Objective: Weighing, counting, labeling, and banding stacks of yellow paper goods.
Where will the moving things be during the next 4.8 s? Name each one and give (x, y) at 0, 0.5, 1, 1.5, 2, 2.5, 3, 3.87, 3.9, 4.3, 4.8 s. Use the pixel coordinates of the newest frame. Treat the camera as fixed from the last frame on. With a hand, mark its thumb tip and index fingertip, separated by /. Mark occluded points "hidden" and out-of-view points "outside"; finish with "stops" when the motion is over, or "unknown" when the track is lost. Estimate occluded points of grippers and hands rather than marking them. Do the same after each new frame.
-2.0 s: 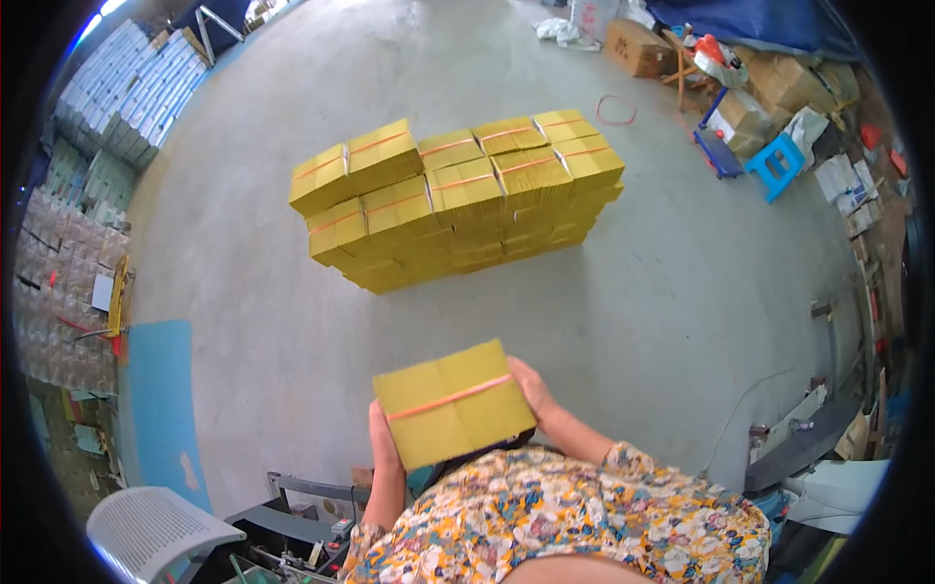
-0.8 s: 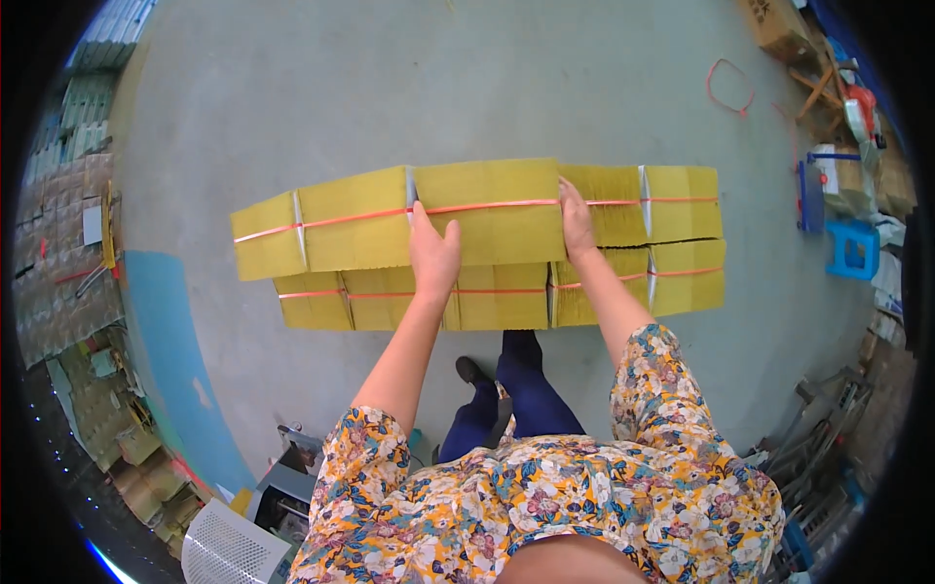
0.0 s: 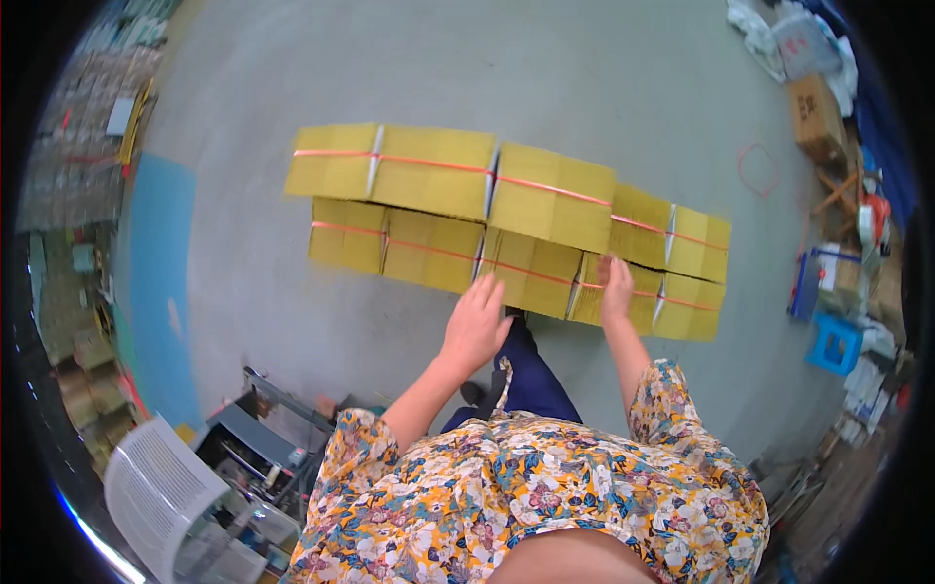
left hand: (507, 322)/(499, 285) (409, 488)/(398, 476) (398, 545)/(395, 541) (407, 570)/(413, 567) outside outside outside outside stops
right hand: (616, 258)/(603, 256) (441, 405)/(441, 408) (377, 491)/(385, 491) (362, 550)/(367, 547) outside outside outside outside stops

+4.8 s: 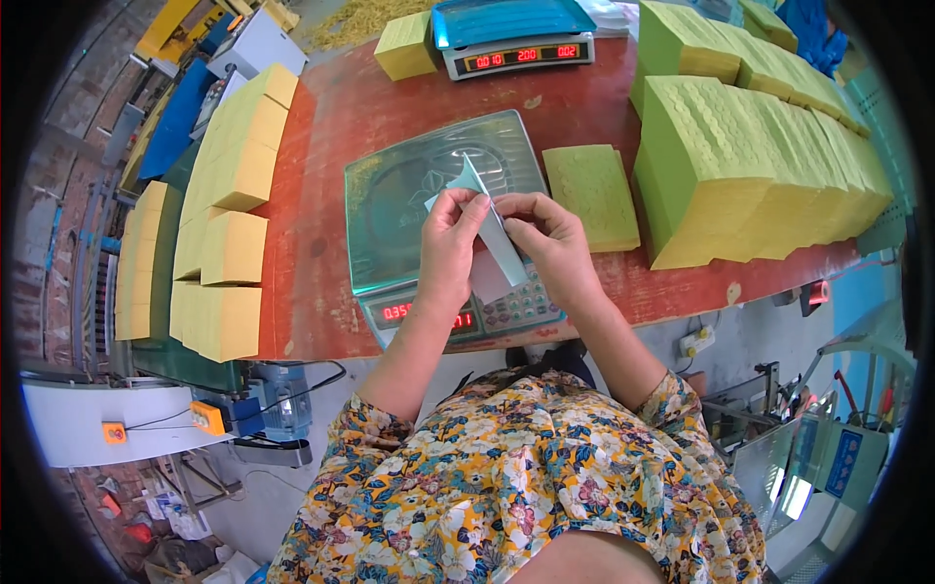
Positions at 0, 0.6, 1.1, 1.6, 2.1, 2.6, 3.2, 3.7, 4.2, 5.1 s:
yellow paper stack: (701, 172) (701, 172) (701, 172) (701, 172) (701, 172) (701, 172) (701, 172) (701, 172) (700, 180) (651, 286)
white paper sheet: (460, 190) (460, 188) (461, 192) (463, 197) (464, 204) (461, 201) (691, 75) (658, 118) (668, 116) (705, 283)
white paper sheet: (495, 231) (495, 230) (498, 235) (511, 213) (508, 221) (513, 198) (684, 295) (712, 311) (711, 310) (677, 370)
left hand: (482, 198)/(481, 196) (482, 196)/(480, 202) (482, 201)/(479, 208) (478, 210)/(483, 219) (488, 220)/(491, 217) (473, 231)/(477, 219) (660, 45)/(656, 37) (634, 85)/(617, 57) (647, 87)/(628, 34) (730, 251)/(733, 212)

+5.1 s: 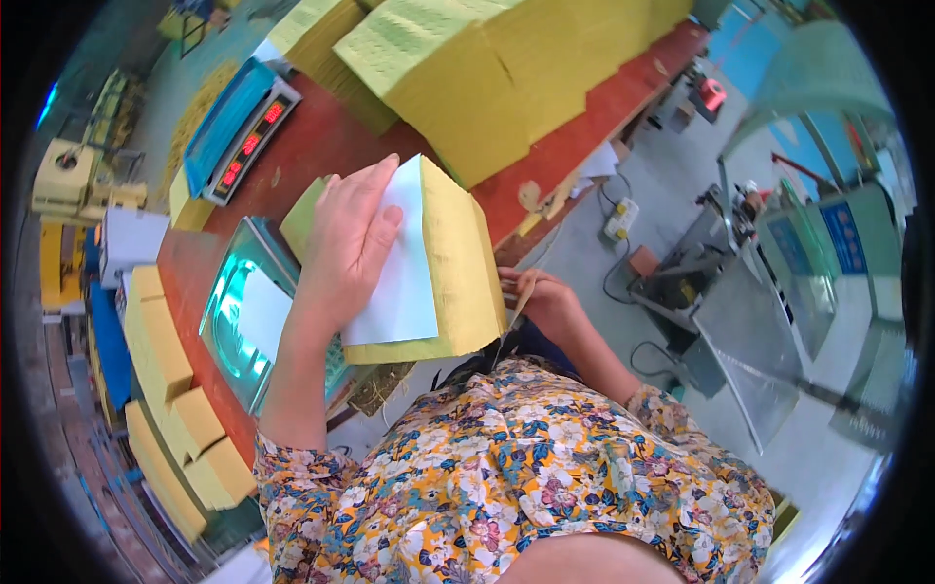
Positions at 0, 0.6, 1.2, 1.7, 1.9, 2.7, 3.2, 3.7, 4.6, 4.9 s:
yellow paper stack: (431, 263) (629, 348) (762, 383) (753, 385) (752, 386) (758, 387) stops
white paper sheet: (394, 263) (590, 313) hidden hidden hidden hidden hidden hidden hidden hidden
white paper sheet: (513, 318) (667, 419) (770, 443) (783, 410) (772, 422) (782, 420) (787, 422) (787, 416) (785, 416) (794, 417)
left hand: (397, 213)/(392, 165) (609, 306)/(613, 247) (771, 356)/(776, 329) (773, 347)/(772, 325) (774, 350)/(770, 328) (767, 341)/(770, 321) (766, 332)/(768, 323) (766, 335)/(765, 319) (750, 331)/(750, 327) (754, 334)/(755, 334)
right hand: (528, 290)/(515, 279) (680, 404)/(679, 390) (782, 436)/(783, 425) (774, 421)/(776, 406) (773, 419)/(773, 401) (789, 417)/(784, 404) (795, 419)/(790, 404) (789, 417)/(786, 412) (789, 416)/(783, 413) (797, 421)/(795, 422)

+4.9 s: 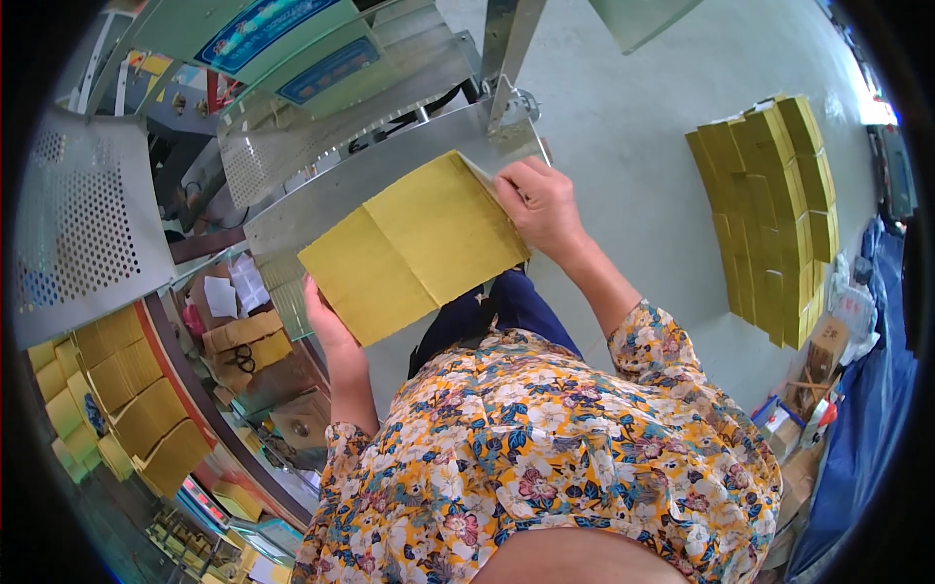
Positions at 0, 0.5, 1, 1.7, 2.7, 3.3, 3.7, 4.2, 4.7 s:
yellow paper stack: (413, 247) (414, 247) (422, 247) (423, 245) (390, 120) (392, 122) (397, 125) (393, 123) (393, 193)
left hand: (312, 277)/(324, 260) (311, 276)/(326, 262) (325, 282)/(338, 260) (337, 279)/(352, 254) (313, 141)/(321, 123) (325, 146)/(334, 131) (332, 149)/(347, 138) (332, 138)/(340, 126) (337, 221)/(348, 208)
right hand: (506, 178)/(509, 181) (495, 188)/(498, 190) (500, 189)/(490, 188) (495, 190)/(478, 179) (455, 67)/(433, 64) (455, 77)/(436, 68) (459, 84)/(437, 76) (460, 86)/(436, 80) (462, 144)/(442, 139)

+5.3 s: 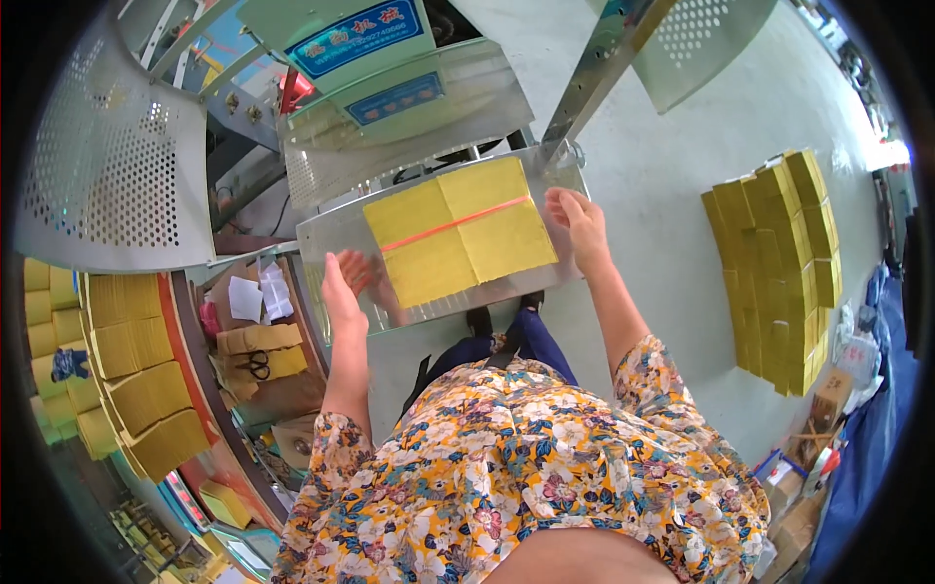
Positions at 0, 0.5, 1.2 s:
left hand: (332, 255)/(355, 253) (351, 222)/(382, 204) (342, 262)/(364, 230)
right hand: (564, 196)/(551, 193) (550, 188)/(531, 170) (386, 252)/(381, 174)

